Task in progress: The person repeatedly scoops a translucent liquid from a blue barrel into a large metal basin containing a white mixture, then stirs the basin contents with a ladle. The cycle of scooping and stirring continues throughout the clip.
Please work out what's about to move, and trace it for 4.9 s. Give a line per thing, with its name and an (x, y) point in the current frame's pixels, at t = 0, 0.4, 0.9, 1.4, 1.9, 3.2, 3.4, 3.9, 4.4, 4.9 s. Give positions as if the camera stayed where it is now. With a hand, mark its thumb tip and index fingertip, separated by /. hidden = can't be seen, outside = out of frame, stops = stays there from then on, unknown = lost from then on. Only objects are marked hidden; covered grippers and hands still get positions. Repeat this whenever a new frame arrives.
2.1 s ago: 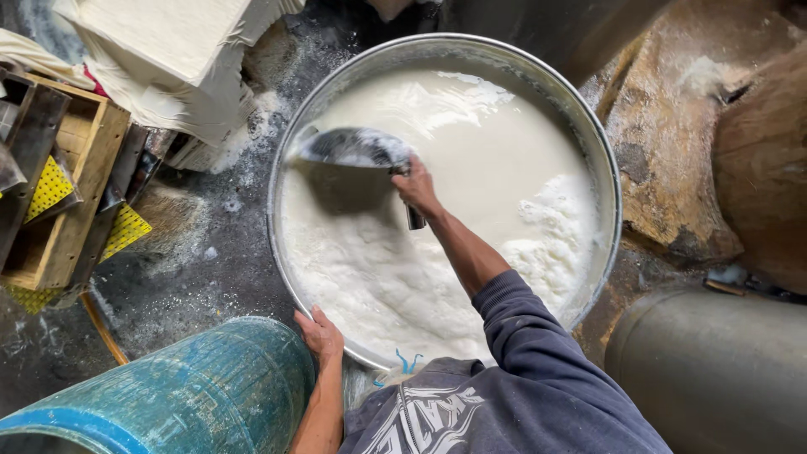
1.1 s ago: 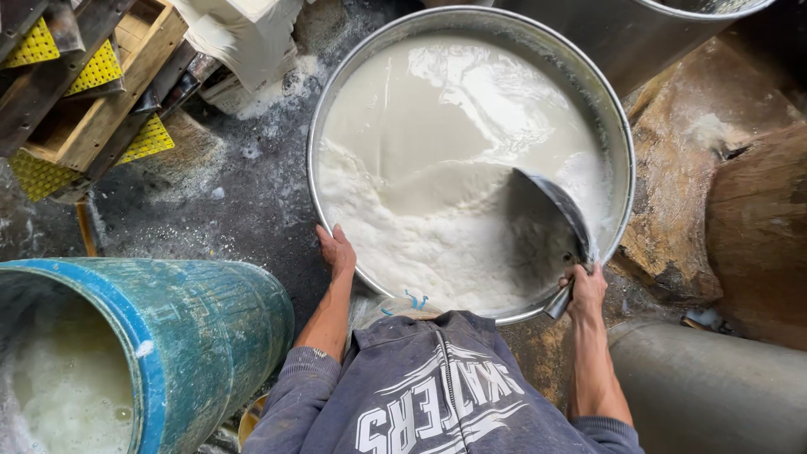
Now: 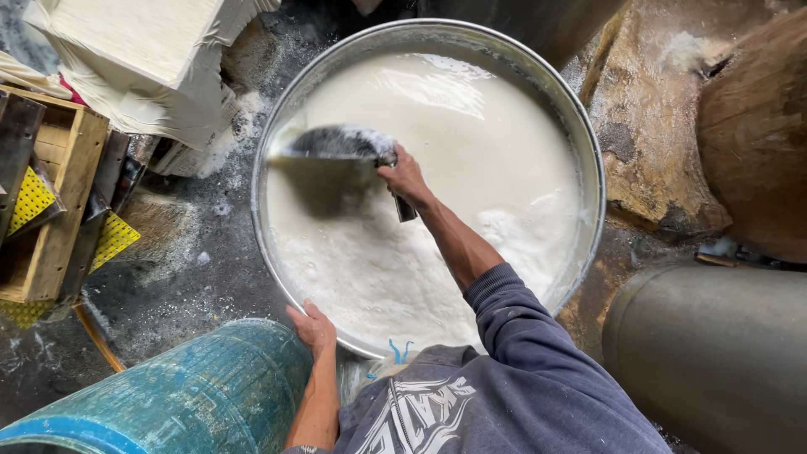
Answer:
large metal ladle: (338, 146) (402, 189) (499, 237) (464, 193) (357, 138) (505, 248) (478, 212) (389, 136) (377, 198) (468, 239)
right hand: (384, 170)/(390, 149) (433, 207)/(441, 177) (535, 282)/(545, 264) (478, 251)/(481, 252) (396, 168)/(396, 155) (526, 301)/(540, 279) (494, 272)/(497, 265) (423, 183)/(426, 174) (403, 216)/(408, 181) (499, 267)/(512, 233)

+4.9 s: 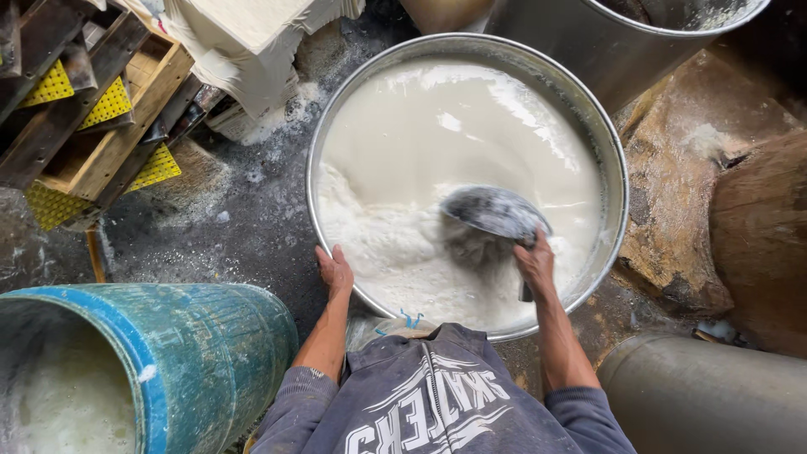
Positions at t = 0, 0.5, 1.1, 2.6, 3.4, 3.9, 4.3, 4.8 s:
large metal ladle: (496, 217) (523, 224) (433, 119) (402, 171) outside (104, 335) (134, 382) (78, 399)
left hand: (336, 239)/(313, 238) (337, 238)/(317, 235) (334, 240)/(314, 238) (63, 452)/(36, 453) outside outside outside outside
right hand: (519, 247)/(538, 221) (525, 280)/(529, 273) (455, 158)/(458, 152) (459, 222)/(457, 199) (94, 373)/(106, 369) (133, 307)/(128, 294) (185, 366)/(195, 364) (154, 367)/(164, 367)

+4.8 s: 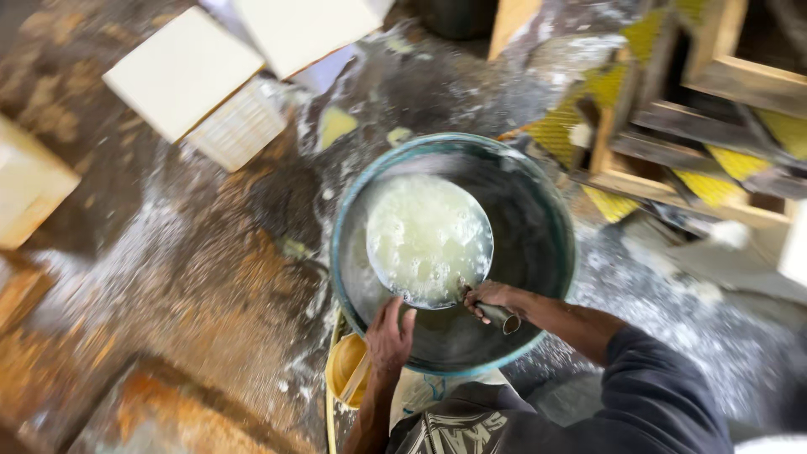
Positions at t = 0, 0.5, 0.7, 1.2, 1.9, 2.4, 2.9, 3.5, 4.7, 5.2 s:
large metal ladle: (430, 242) (594, 326) (654, 412) outside outside outside outside (460, 202) (451, 239) (567, 334)
left hand: (410, 311)/(399, 297) (403, 307)/(398, 294) (468, 343)/(467, 326) outside outside (613, 451)/(618, 413) (392, 299)/(381, 274) (412, 306)/(397, 297) (411, 309)/(382, 288) (387, 299)/(367, 280)
right hand: (465, 297)/(467, 306) (591, 418)/(590, 429) outside outside outside outside outside (492, 246)/(497, 249) (481, 302)/(484, 309) (578, 432)/(579, 452)

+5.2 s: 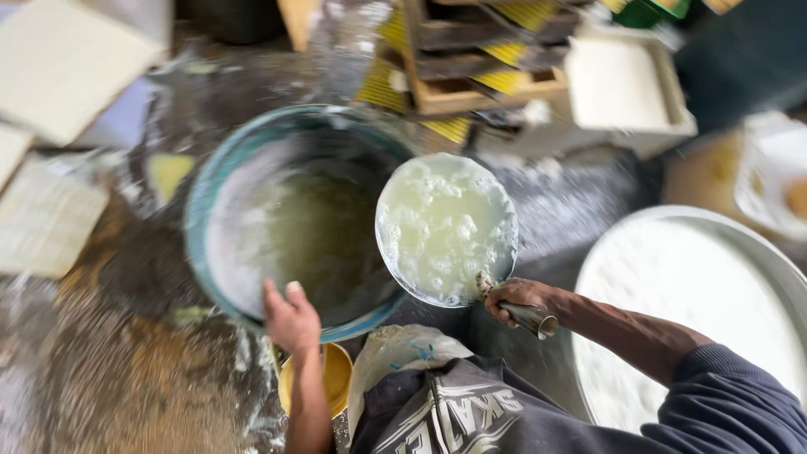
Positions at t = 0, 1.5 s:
large metal ladle: (446, 232) (751, 368)
left hand: (292, 286)/(267, 281) (551, 315)/(538, 280)
right hand: (489, 297)/(495, 310) (693, 391)/(692, 391)

